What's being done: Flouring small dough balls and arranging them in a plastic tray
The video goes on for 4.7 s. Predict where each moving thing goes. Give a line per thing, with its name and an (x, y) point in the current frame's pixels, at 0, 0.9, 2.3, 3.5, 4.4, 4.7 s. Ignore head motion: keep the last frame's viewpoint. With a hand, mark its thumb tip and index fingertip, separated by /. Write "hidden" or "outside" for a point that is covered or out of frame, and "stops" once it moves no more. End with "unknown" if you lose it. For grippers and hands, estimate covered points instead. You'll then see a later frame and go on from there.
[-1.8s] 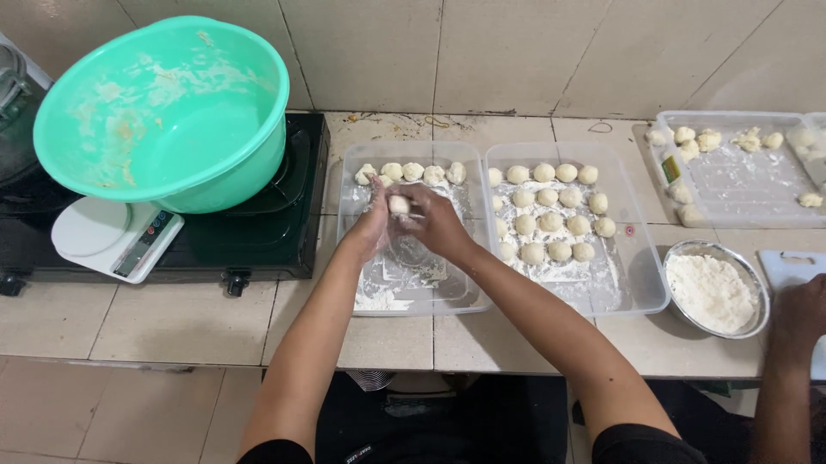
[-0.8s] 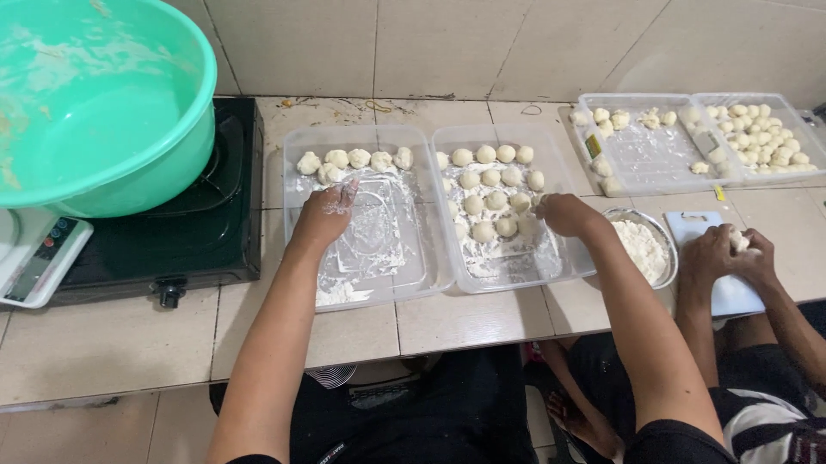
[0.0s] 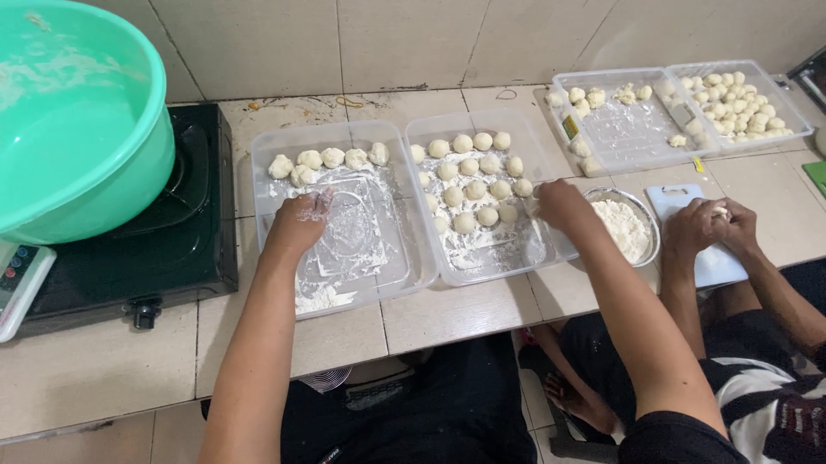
left hand: (327, 202)/(326, 216) (320, 211)/(321, 214) (314, 208)/(315, 224) (268, 174)/(275, 171) (267, 172)/(279, 174) (274, 170)/(283, 172)
right hand: (544, 209)/(541, 204) (536, 203)/(533, 200) (537, 204)/(539, 213) (364, 195)/(357, 176) (298, 209)/(292, 201) (312, 281)/(315, 283)

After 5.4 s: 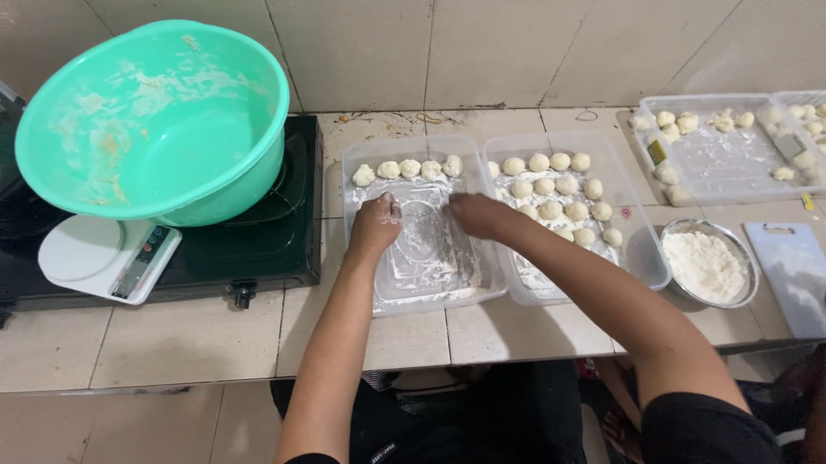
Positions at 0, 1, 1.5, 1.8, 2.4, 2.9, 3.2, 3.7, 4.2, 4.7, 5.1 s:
small dough ball: hidden (422, 194) (400, 207) (394, 201) (398, 204) (422, 182) (418, 188) (411, 199) (415, 191) (412, 195) (405, 202)
left hand: (393, 207)/(394, 213) (400, 181)/(408, 201) (390, 184)/(399, 201) (393, 173)/(402, 194) (383, 164)/(407, 189) (417, 192)/(419, 189) (409, 183)/(406, 185) (415, 187)/(416, 191) (398, 175)/(411, 186) (403, 190)/(407, 195) (396, 192)/(408, 193)
right hand: (462, 227)/(454, 220) (426, 192)/(420, 187) (416, 213)/(400, 196) (400, 236)/(392, 196) (405, 221)/(407, 194) (433, 180)/(434, 167) (424, 184)/(425, 172) (419, 200)/(427, 182) (425, 193)/(425, 180) (416, 201)/(416, 187) (409, 211)/(416, 187)

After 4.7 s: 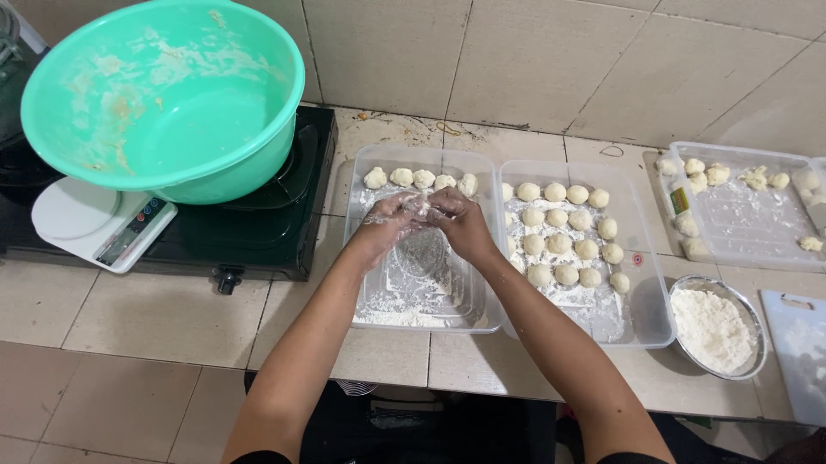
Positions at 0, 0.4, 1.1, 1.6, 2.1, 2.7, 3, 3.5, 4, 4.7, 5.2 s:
small dough ball: (418, 208) (410, 213) (410, 220) (423, 208) (416, 229) (401, 218) (414, 235) (408, 246) (417, 216) (424, 220) (419, 213)
left hand: (409, 201)/(413, 207) (402, 202)/(414, 205) (412, 201)/(419, 208) (406, 194)/(421, 212) (421, 229)/(425, 238) (403, 196)/(413, 216) (415, 208)/(427, 247) (427, 225)/(427, 248) (424, 187)/(435, 200) (426, 200)/(434, 208) (411, 181)/(437, 197)
right hand: (421, 215)/(422, 200) (411, 224)/(422, 201) (410, 226)/(425, 198) (429, 211)/(433, 208) (409, 242)/(422, 219) (413, 231)/(419, 201) (415, 236)/(421, 228) (417, 234)/(429, 200) (431, 206)/(432, 188) (457, 191)/(448, 181) (423, 215)/(421, 202)

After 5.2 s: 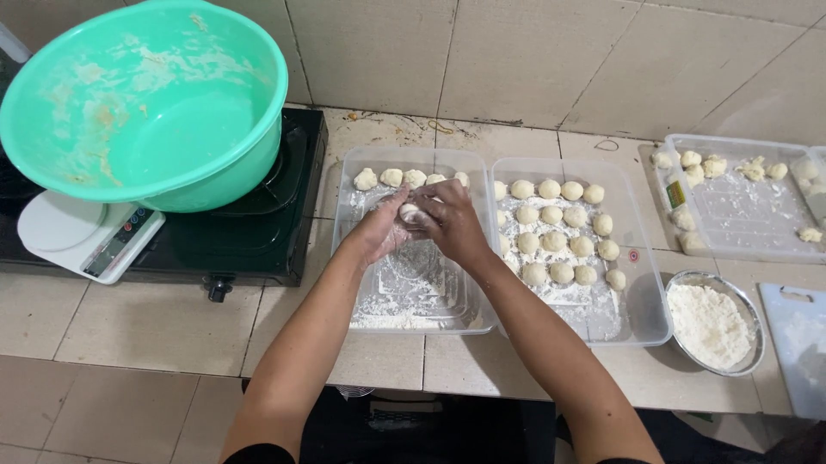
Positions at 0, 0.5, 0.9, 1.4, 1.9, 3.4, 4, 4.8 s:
small dough ball: (410, 213) (405, 203) (410, 205) (403, 200) (395, 210) (396, 207) (401, 230) (522, 202)
left hand: (402, 181)/(429, 196) (401, 184)/(413, 195) (399, 184)/(417, 200) (389, 184)/(416, 197) (384, 168)/(429, 182) (384, 166)/(412, 170) (418, 187)/(432, 212) (398, 177)/(404, 195)
right hand: (415, 215)/(412, 202) (420, 210)/(426, 179) (421, 207)/(410, 190) (412, 220)/(406, 190) (404, 229)/(397, 204) (420, 212)/(421, 176) (398, 244)/(405, 211) (516, 207)/(513, 195)

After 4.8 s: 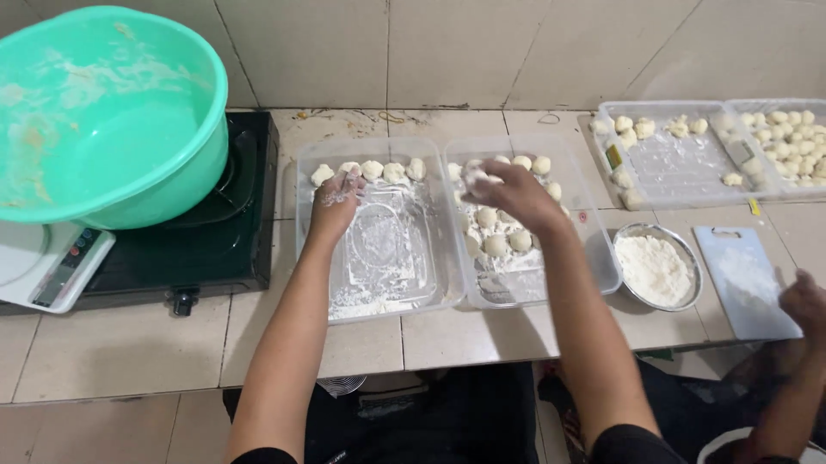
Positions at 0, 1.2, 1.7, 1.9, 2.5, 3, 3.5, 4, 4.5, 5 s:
small dough ball: (394, 171) (394, 171) hidden hidden hidden hidden (422, 293) (412, 297) (372, 213) (373, 182)
left hand: (356, 168)/(364, 186) (362, 215)/(369, 216) (366, 230)/(369, 218) (364, 228)/(368, 218) (364, 226)/(366, 220) (360, 222)/(363, 215) (361, 224)/(364, 212) (367, 221)/(365, 213) (353, 184)/(355, 186) (363, 182)/(368, 203)
right hand: (470, 182)/(467, 172) (469, 240)/(467, 226) (390, 174)/(388, 162) (396, 173)/(397, 159) (410, 247)/(409, 245) (351, 297)/(355, 295) (437, 291)/(421, 284) (423, 299)/(414, 290) (385, 211)/(369, 202) (378, 177)/(391, 202)

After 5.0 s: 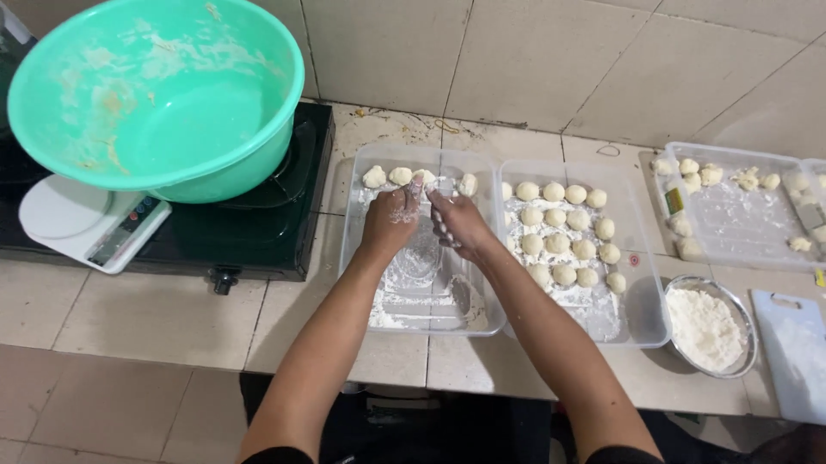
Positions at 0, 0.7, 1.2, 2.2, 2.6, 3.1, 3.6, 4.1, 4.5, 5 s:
small dough ball: (425, 197) (433, 194) (428, 199) (418, 205) (409, 193) (421, 205) (429, 201) (412, 195) (428, 191) (421, 223)
left hand: (412, 194)/(413, 215) (422, 188)/(431, 202) (419, 183)/(425, 187) (412, 178)/(430, 195) (413, 205)/(406, 204) (410, 171)/(437, 195) (444, 210)/(443, 197) (403, 171)/(419, 175) (414, 179)/(422, 182) (420, 201)/(427, 212)
right hand: (427, 191)/(436, 219) (435, 187)/(430, 180) (429, 194)/(441, 186) (421, 212)/(428, 191) (413, 215)/(432, 190) (421, 200)/(424, 194) (428, 202)/(433, 191) (428, 200)/(421, 185) (437, 191)/(438, 179) (423, 213)/(446, 184)

